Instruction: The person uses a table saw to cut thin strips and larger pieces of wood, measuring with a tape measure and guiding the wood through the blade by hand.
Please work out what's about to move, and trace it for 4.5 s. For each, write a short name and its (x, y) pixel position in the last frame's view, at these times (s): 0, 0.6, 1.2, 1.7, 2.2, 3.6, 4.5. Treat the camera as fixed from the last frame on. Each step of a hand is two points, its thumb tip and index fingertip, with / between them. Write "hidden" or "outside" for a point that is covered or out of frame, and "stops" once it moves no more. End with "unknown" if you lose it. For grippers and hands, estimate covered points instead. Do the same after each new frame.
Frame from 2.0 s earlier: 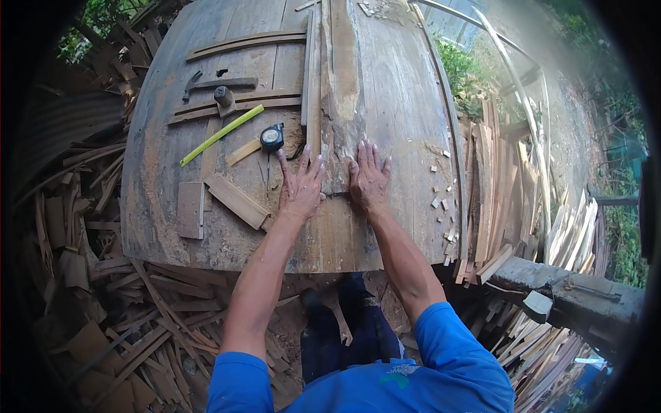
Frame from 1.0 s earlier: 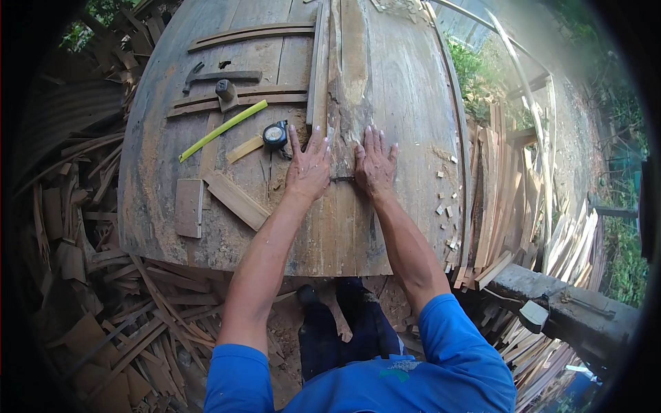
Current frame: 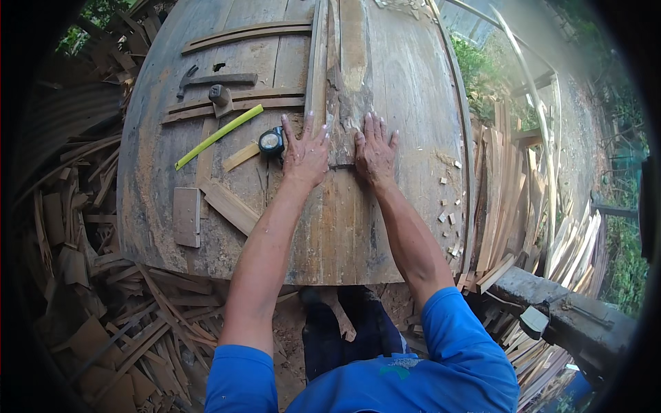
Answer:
long weathered wooden plank: (350, 62) (353, 59) (352, 56) (352, 51) (352, 46) (353, 31) (354, 22)
left hand: (320, 161)/(325, 136) (321, 146)/(326, 125) (319, 137)/(324, 118) unknown
right hand: (360, 134)/(370, 116) (360, 125)/(370, 107) (358, 115)/(368, 98) unknown

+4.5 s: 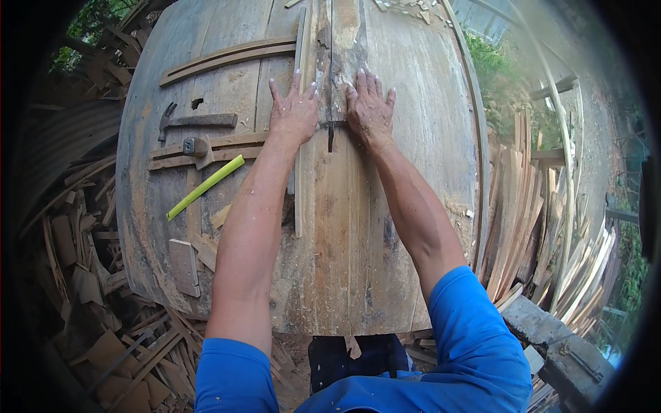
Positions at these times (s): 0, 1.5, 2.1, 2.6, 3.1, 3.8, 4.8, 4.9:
long weathered wooden plank: (346, 37) (347, 7) (359, 4) (369, 3) (392, 53) (424, 147) stops
long thin wood strip: hidden outside (289, 12) (286, 63) (212, 123) outside outside outside
left hand: (309, 113)/(313, 94) (312, 22)/(314, 20) (241, 116)/(244, 98) (264, 196)/(255, 180) (229, 240)/(247, 245) outside (352, 394)/(359, 388) (352, 388)/(355, 380)

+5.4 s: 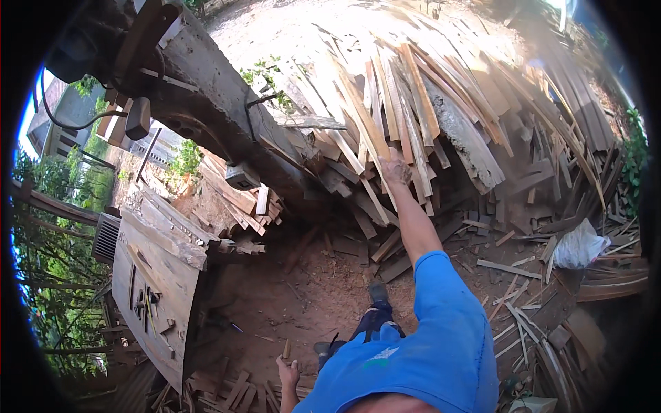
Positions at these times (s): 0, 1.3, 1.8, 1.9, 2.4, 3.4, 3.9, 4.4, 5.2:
long weathered wooden plank: (155, 237) (170, 231) (160, 231) (166, 223) (175, 219) (168, 235) (199, 279) (224, 309) (159, 291)
small pale wood piece: (286, 350) (286, 350) (286, 350) (291, 346) (287, 335) hidden hidden hidden hidden
left hand: (295, 362)/(282, 356) (262, 354)/(264, 354) (289, 348)/(286, 347) (296, 345)/(290, 345) (292, 337)/(291, 340) (243, 281)/(230, 281) (257, 323)/(263, 319) (300, 389)/(296, 390) outside/(144, 401)
right hand: (382, 160)/(392, 151) (213, 253)/(207, 234) (203, 242)/(199, 223) (203, 234)/(199, 218) (199, 245)/(197, 227) (214, 260)/(205, 244) (270, 335)/(256, 312) (228, 307)/(235, 308) (155, 324)/(162, 325)

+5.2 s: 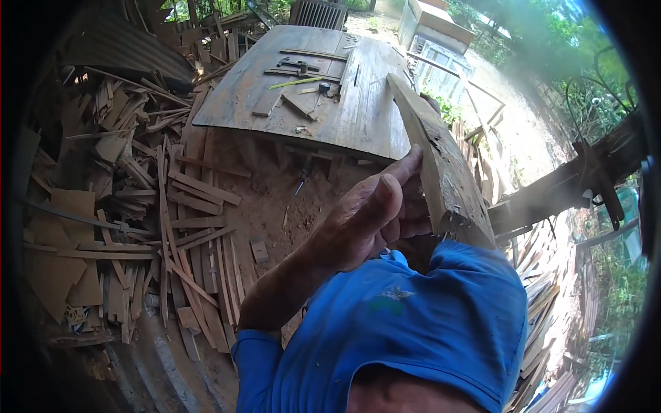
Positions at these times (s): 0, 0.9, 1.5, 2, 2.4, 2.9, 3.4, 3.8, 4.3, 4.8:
long weathered wooden plank: (434, 139) (452, 133) (352, 156) (358, 147) (357, 144) (358, 138) (357, 137) (357, 132) (362, 125) (359, 194)
left hand: (374, 167)/(428, 153) (425, 140)/(444, 135) (328, 253)/(321, 249) (336, 257)/(334, 258) (334, 258)/(331, 256) (332, 246)/(328, 244) (332, 241)/(327, 241) (332, 233)/(328, 234) (342, 210)/(337, 214) (322, 290)/(315, 290)
right hand: (418, 140)/(405, 142) (419, 116)/(406, 119) (356, 146)/(361, 146) (363, 134)/(375, 129) (363, 127)/(371, 122) (362, 124)/(370, 118) (362, 118)/(369, 113) (363, 111)/(370, 107) (368, 101)/(375, 98) (382, 180)/(360, 167)

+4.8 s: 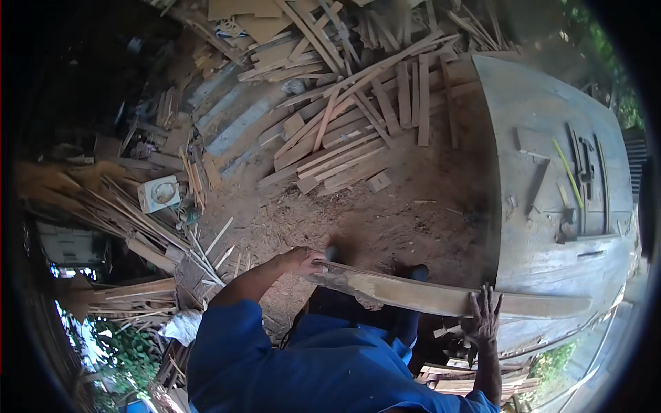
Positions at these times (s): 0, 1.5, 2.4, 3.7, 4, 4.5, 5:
long weathered wooden plank: (439, 298) (219, 157) (171, 68) (170, 23) (186, 4) outside outside
left hand: (323, 273)/(326, 264) (187, 222)/(189, 223) (164, 116)/(165, 117) (123, 23)/(123, 21) (141, 3)/(142, 1) outside outside
right hand: (461, 320)/(474, 293) (221, 168)/(225, 173) (166, 76)/(168, 84) (162, 28)/(164, 34) (175, 13)/(178, 16) outside outside

